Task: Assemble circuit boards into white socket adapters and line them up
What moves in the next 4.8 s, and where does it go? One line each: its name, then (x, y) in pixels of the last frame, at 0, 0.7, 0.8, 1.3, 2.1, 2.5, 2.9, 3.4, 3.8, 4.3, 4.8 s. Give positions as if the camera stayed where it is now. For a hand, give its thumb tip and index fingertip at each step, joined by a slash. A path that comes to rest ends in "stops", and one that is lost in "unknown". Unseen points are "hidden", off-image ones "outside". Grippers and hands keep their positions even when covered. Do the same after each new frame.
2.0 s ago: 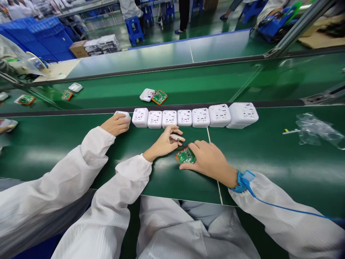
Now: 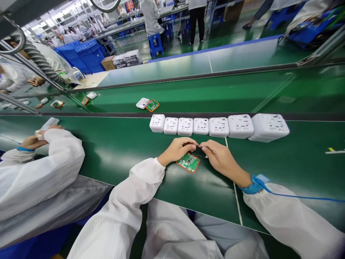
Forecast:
green circuit board in orange frame: (189, 162) (189, 162) (189, 162) (189, 162) (189, 162) (205, 169) (209, 169) (206, 171) (223, 169) (222, 157) hidden
white socket cover: (185, 124) (185, 124) (185, 124) (185, 124) (185, 124) (184, 126) (192, 132) (196, 155) (197, 155) (199, 152) (198, 151)
left hand: (195, 146)/(197, 146) (194, 147)/(198, 149) (194, 147)/(198, 149) (195, 147)/(198, 150) (197, 147)/(199, 149) (183, 135)/(186, 124) (194, 142)/(192, 130) (193, 139)/(196, 145) (200, 146)/(202, 145) (198, 141)/(200, 141) (196, 137)/(199, 143)
right hand: (203, 147)/(199, 149) (202, 148)/(200, 149) (202, 148)/(200, 149) (200, 149)/(200, 152) (202, 149)/(200, 150) (215, 152)/(218, 143) (216, 148)/(212, 143) (208, 149)/(200, 149) (205, 148)/(201, 150) (197, 155)/(200, 150) (199, 148)/(199, 153)

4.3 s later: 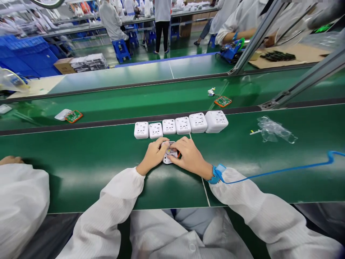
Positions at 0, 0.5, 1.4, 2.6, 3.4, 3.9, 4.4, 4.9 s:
green circuit board in orange frame: (178, 155) hidden hidden hidden (181, 147) (193, 142) (189, 142) (187, 141)
white socket cover: (169, 153) (168, 152) (167, 151) (172, 150) (171, 151) (167, 143) (166, 145) (170, 144)
left hand: (167, 142)/(170, 142) (165, 139)/(169, 144) (164, 139)/(167, 144) (164, 140)/(167, 143) (168, 144)/(172, 144) (161, 139)/(160, 134) (167, 146)/(162, 137) (164, 146)/(165, 139)
right hand: (169, 155)/(170, 151) (169, 149)/(170, 154) (166, 151)/(168, 155) (173, 153)/(175, 155) (168, 155)/(174, 140) (179, 149)/(179, 132) (175, 154)/(177, 137) (177, 150)/(173, 140)

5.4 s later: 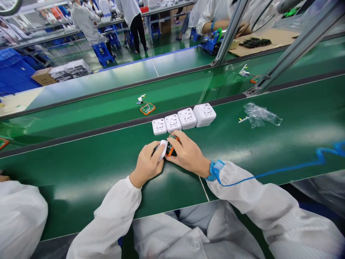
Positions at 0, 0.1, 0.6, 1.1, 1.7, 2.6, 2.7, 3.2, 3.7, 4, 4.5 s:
green circuit board in orange frame: (172, 147) (170, 146) (173, 138) (156, 88) (91, 120) stops
white socket cover: (162, 150) (159, 149) (153, 146) (149, 96) (81, 114) stops
left hand: (160, 155)/(166, 144) (159, 152)/(161, 142) (157, 148)/(151, 136) (157, 144)/(155, 141) (157, 143)/(156, 142) (149, 147)/(146, 136) (150, 147)/(148, 138) (150, 148)/(150, 143) (150, 148)/(149, 143) (150, 147)/(149, 142) (149, 145)/(148, 140)
right hand: (168, 150)/(168, 142) (169, 150)/(166, 141) (173, 151)/(174, 132) (155, 91)/(162, 86) (164, 113)/(165, 112) (168, 166)/(163, 162) (168, 166)/(163, 162) (167, 166)/(163, 162) (168, 166)/(163, 163) (167, 167)/(163, 162) (166, 168)/(163, 160)

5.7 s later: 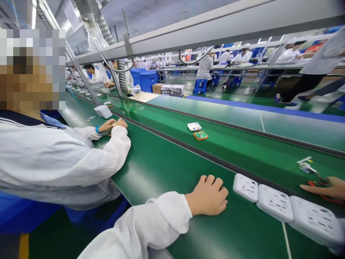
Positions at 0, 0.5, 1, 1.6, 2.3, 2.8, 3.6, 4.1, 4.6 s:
green circuit board in orange frame: hidden hidden (240, 250) outside (274, 256) (274, 256) (274, 256) (274, 256) outside
white socket cover: (246, 187) (246, 187) (246, 187) (246, 187) (246, 187) (246, 187) (246, 187) (249, 182) (239, 208)

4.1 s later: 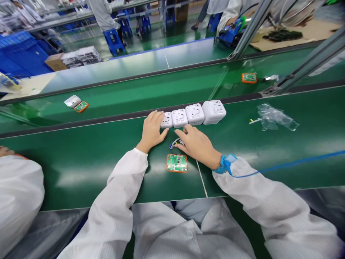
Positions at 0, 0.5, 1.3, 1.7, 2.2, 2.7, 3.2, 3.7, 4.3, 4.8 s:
green circuit board in orange frame: (177, 163) (177, 158) (191, 142) (191, 142) (191, 142) (191, 142) (191, 142) (191, 142) hidden hidden
white socket cover: (166, 119) (163, 142) (171, 146) (169, 144) (168, 144) (168, 143) (169, 145) stops
left hand: (168, 130)/(167, 118) (158, 128)/(161, 137) (169, 136)/(170, 137) (164, 131)/(165, 138) stops
right hand: (178, 144)/(178, 138) (173, 145)/(166, 142) (170, 139)/(172, 143) (167, 142)/(167, 142) (167, 141)/(168, 143) (168, 141)/(168, 145) (166, 143)/(168, 148) (166, 144)/(166, 147) (172, 149)/(174, 148) (173, 145)/(174, 150)

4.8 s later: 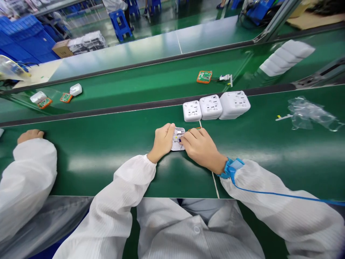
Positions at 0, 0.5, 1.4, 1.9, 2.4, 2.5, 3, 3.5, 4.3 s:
green circuit board in orange frame: hidden (191, 139) (186, 138) (146, 107) (117, 84) stops
white socket cover: (178, 139) (176, 138) (171, 131) (144, 111) (118, 93) stops
stack of white socket covers: (286, 58) (286, 58) (286, 58) (286, 58) (286, 58) (286, 58) hidden hidden (201, 68)
left hand: (175, 122)/(177, 132) (175, 124)/(178, 129) (173, 134)/(174, 123) unknown
right hand: (184, 139)/(184, 145) (182, 149)/(182, 125) (180, 145)/(180, 129) (172, 144)/(180, 120) (176, 137)/(180, 128) (176, 136)/(180, 129) (207, 68)/(217, 50) unknown

